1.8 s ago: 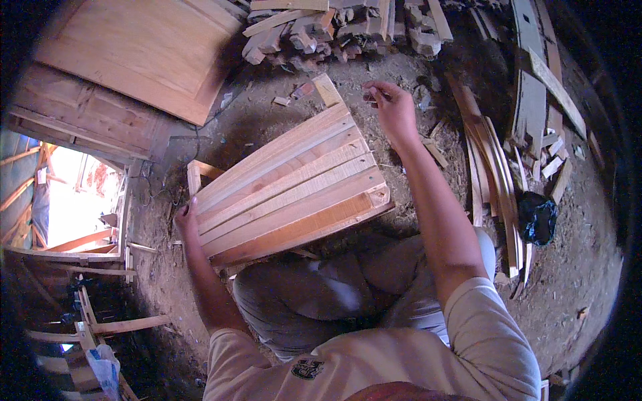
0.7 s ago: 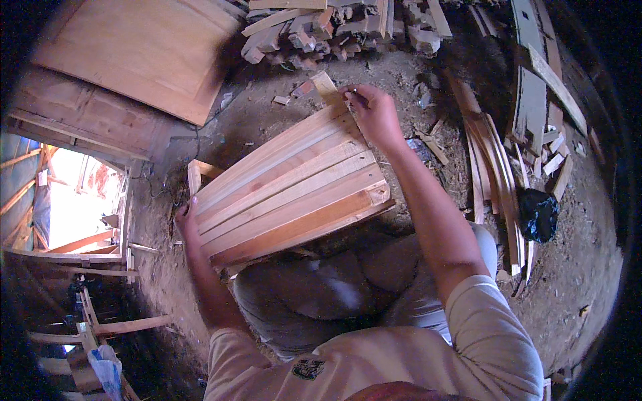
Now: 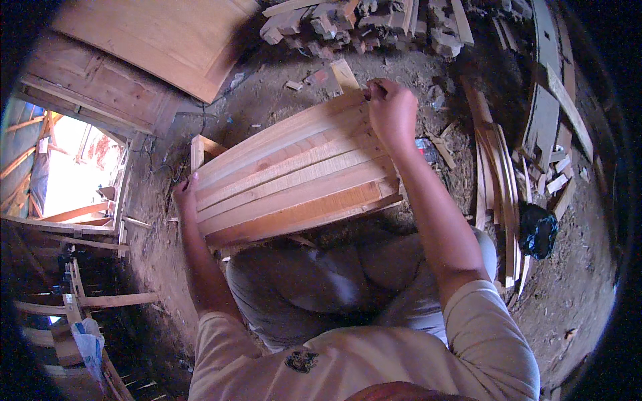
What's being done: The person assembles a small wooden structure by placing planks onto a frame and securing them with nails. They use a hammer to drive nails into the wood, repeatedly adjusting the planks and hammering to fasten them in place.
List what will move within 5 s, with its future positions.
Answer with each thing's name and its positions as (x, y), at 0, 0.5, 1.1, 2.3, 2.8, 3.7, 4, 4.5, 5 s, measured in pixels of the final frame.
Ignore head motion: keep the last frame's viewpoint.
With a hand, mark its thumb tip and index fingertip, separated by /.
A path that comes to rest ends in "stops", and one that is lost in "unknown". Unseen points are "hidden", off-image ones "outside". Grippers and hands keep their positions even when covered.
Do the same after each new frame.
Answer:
slatted wooden box frame: (298, 174) (278, 175) (301, 174) stops
green-handled claw hammer: hidden hidden hidden hidden hidden (539, 168) (416, 86) (393, 97) (399, 63)
small metal nail: (368, 88) (362, 84) (365, 80) hidden hidden (345, 89) stops
left hand: (193, 175)/(197, 182) (177, 178)/(170, 179) (336, 78)/(338, 71) (343, 91)/(341, 85) (344, 89)/(342, 85) (360, 90)/(357, 84) stops
right hand: (375, 90)/(374, 87) (362, 83)/(360, 81) (367, 88)/(368, 77) (450, 92)/(450, 62) (470, 312)/(479, 306) (523, 214)/(520, 212) (443, 144)/(449, 126) (423, 142)/(433, 125) (422, 136)/(432, 118)

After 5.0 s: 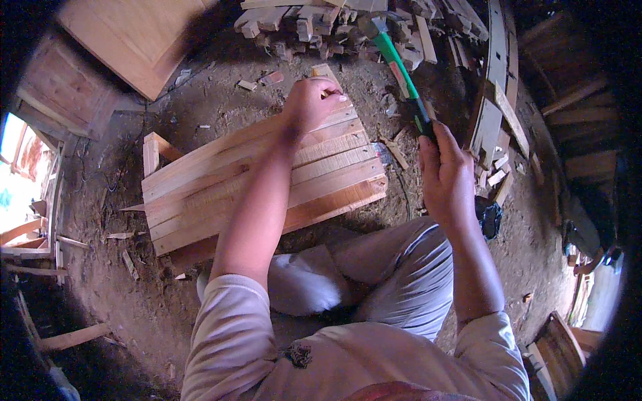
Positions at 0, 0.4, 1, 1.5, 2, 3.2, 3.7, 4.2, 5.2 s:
green-handled claw hammer: (406, 80) (406, 85) (417, 88) (388, 117) (404, 124) (374, 138) (370, 140) (381, 103) (393, 109)
left hand: (344, 98)/(340, 92) (345, 97)/(341, 93) (344, 99)/(338, 93) (342, 101)/(335, 97) (313, 89)/(303, 99) (301, 94)/(285, 109) (303, 97)/(289, 110) (309, 94)/(298, 108) (311, 100)/(304, 106)
right hand: (420, 144)/(425, 129) (414, 148)/(421, 134) (419, 151)/(425, 138) (407, 160)/(410, 155) (415, 176)/(418, 169) (384, 176)/(389, 161) (384, 177)/(387, 165) (412, 150)/(415, 133) (421, 150)/(425, 142)

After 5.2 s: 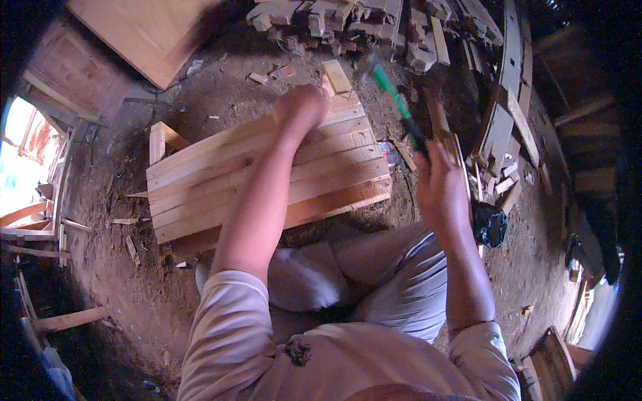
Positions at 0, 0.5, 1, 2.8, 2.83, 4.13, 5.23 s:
green-handled claw hammer: (400, 107) (479, 89) (393, 117) (404, 111) (411, 104) (389, 118) (413, 101)
right hand: (426, 151)/(431, 142) (454, 148)/(459, 137) (423, 160)/(429, 151) (422, 160)/(429, 155) (428, 156)/(434, 151) (416, 165)/(421, 154) (425, 165)/(432, 155)

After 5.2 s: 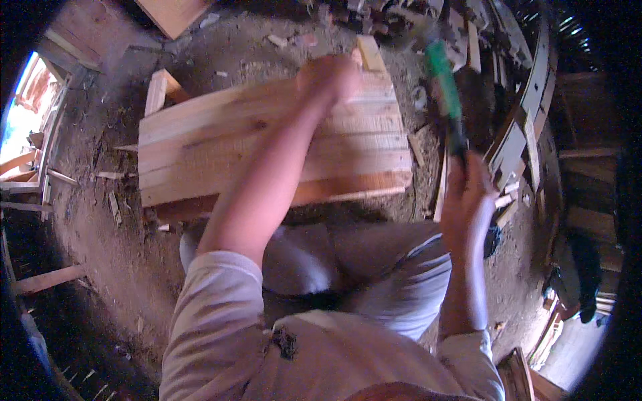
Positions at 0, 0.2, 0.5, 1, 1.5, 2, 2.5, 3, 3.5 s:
slatted wooden box frame: (276, 144) (279, 142) (278, 142) (280, 144) (276, 143) (275, 134) (264, 128) (273, 135) (277, 136)
green-handled claw hammer: (447, 98) (419, 118) (464, 106) (419, 112) (425, 108) (415, 133) (415, 263) stops
left hand: (351, 71)/(344, 73) (350, 70)/(344, 72) (352, 74)/(346, 76) (353, 69)/(343, 74) (342, 70)/(333, 71) (309, 64)/(301, 64) (293, 49)/(284, 52) (301, 46)/(286, 50) (313, 48)/(295, 54)
right hand: (452, 168)/(459, 159) (444, 166)/(453, 164) (458, 162)/(463, 160) (436, 161)/(443, 153) (442, 162)/(449, 153) (442, 193)/(449, 189) (433, 281)/(438, 279) (476, 238)/(477, 232) (484, 241)/(486, 236)

